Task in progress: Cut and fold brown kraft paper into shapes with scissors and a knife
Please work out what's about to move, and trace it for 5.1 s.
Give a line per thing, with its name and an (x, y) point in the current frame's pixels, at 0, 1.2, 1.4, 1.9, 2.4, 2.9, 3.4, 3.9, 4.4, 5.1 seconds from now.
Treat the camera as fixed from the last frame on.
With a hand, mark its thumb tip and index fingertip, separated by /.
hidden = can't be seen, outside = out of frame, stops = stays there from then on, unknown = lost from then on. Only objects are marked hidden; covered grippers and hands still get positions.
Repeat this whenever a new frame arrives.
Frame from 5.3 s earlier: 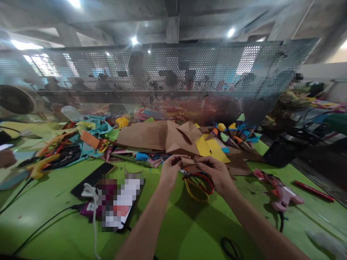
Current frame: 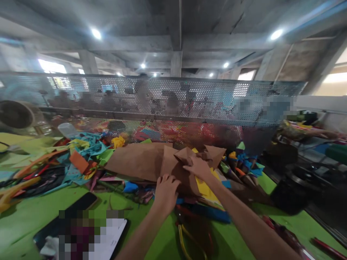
brown kraft paper sheet: (185, 156) outside outside outside outside outside (188, 257) (185, 256) (186, 257) (187, 196)
yellow and red handled scissors: (187, 230) (187, 230) (196, 239) (222, 239) (226, 245) stops
left hand: (175, 191)/(181, 185) outside outside outside outside outside (161, 254)/(163, 257) (164, 251)/(163, 249) (161, 253)/(160, 226) (189, 209)/(188, 197)
right hand: (186, 165)/(190, 159) (206, 258)/(194, 231) (213, 258)/(204, 234) (234, 242)/(227, 225) outside outside (206, 253)/outside (204, 252)/(206, 255) (203, 249)/(202, 244) (202, 214)/(211, 219)

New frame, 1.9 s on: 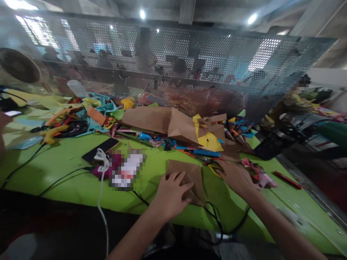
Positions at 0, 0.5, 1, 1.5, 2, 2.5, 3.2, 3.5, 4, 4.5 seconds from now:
brown kraft paper sheet: (187, 181) (187, 179) (187, 175) (186, 173) (184, 174) (185, 174) (190, 139) (194, 144) (203, 157) (202, 164)
left hand: (192, 198)/(194, 185) (183, 194)/(191, 178) (172, 176)/(173, 178) (169, 169)/(170, 172) (171, 169)/(170, 169) (169, 170)/(168, 158) (193, 140)/(191, 138) (201, 143)/(197, 143) (207, 155)/(205, 155) (204, 157)/(204, 161)
right hand: (219, 169)/(216, 161) (201, 208)/(192, 184) (199, 185)/(198, 184) (199, 170)/(201, 175) (197, 172)/(198, 174) (197, 170)/(196, 168) (201, 147)/(206, 151) (202, 151)/(201, 151) (209, 146)/(211, 151) (206, 150)/(208, 145)

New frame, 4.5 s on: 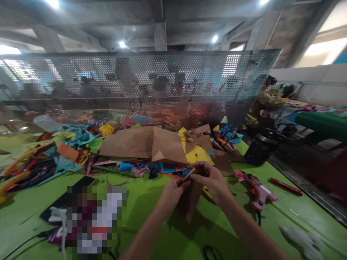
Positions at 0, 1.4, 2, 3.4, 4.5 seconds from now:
brown kraft paper sheet: (191, 194) (187, 184) (177, 165) (187, 191) (185, 194)
left hand: (192, 183)/(193, 186) (186, 176)/(189, 175) (180, 171)/(178, 174) (184, 176)/(184, 177) (179, 170)/(177, 176)
right hand: (191, 176)/(193, 168) (194, 171)/(196, 174) (184, 182)/(189, 184) (195, 173)/(190, 169) (188, 175)/(193, 179)

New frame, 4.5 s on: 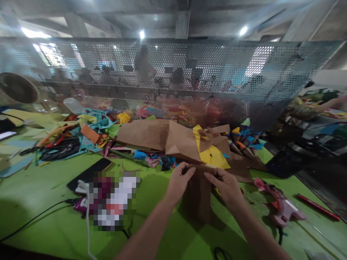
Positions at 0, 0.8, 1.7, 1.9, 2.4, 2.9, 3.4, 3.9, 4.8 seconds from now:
brown kraft paper sheet: (200, 191) (201, 169) (207, 175) (207, 176) (210, 186) (204, 187) (190, 176) (190, 180) (192, 183)
yellow and red handled scissors: (219, 191) (219, 191) (219, 191) (219, 191) (219, 191) (219, 191) (223, 194) (250, 200) (237, 205)
left hand: (196, 167)/(192, 173) (203, 176)/(201, 173) (207, 182)/(206, 180) (202, 173)/(205, 174) (207, 178)/(208, 184) (200, 172)/(200, 176) (189, 166)/(189, 169) (190, 169)/(189, 172) (191, 172)/(190, 176)
right hand: (204, 173)/(209, 179) (212, 168)/(210, 171) (208, 173)/(208, 170) (207, 174)/(206, 170) (213, 170)/(213, 166) (222, 163)/(219, 166) (230, 197)/(219, 182) (247, 200)/(238, 183) (237, 208)/(225, 196)

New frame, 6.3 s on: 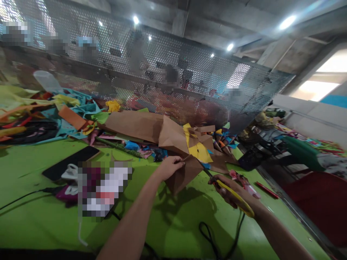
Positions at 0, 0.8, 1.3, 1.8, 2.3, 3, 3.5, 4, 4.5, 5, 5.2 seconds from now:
brown kraft paper sheet: (183, 174) (184, 175) (186, 178) (186, 179) (187, 180) (187, 172) (185, 171) (189, 164) (193, 162) (190, 165) (191, 165)
yellow and red handled scissors: (220, 184) (220, 184) (219, 184) (218, 183) (217, 182) (213, 163) (211, 159) (211, 159) (210, 161) (208, 164) (207, 164)
left hand: (185, 163)/(183, 168) (187, 165)/(185, 169) (189, 167)/(189, 170) (190, 168)/(184, 172) (191, 170)/(187, 174) (187, 161)/(184, 166) (189, 162)/(187, 164) (194, 167)/(190, 164) (187, 160)/(182, 155) (200, 166)/(187, 149) (201, 170)/(185, 149)
right hand: (217, 187)/(210, 184) (217, 189)/(210, 182) (210, 189)/(208, 183) (212, 190)/(206, 176) (210, 187)/(206, 178) (202, 165)/(206, 157) (201, 159)/(205, 152) (200, 158)/(205, 153) (198, 163)/(206, 156) (196, 166)/(201, 158) (197, 167)/(201, 159)

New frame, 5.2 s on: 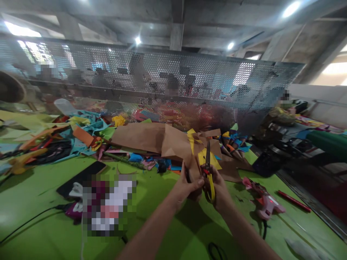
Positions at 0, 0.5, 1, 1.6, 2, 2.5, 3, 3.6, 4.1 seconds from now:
brown kraft paper sheet: (194, 176) (194, 174) (194, 173) (196, 172) (191, 181) (190, 184) (177, 176) (178, 178) (178, 179)
left hand: (204, 181)/(187, 158) (206, 187)/(185, 157) (203, 187)/(187, 157) (202, 188)/(189, 155) (192, 170)/(190, 167) (194, 174)/(194, 173) (180, 162)/(179, 163) (181, 163)/(183, 163) (182, 164)/(183, 163)

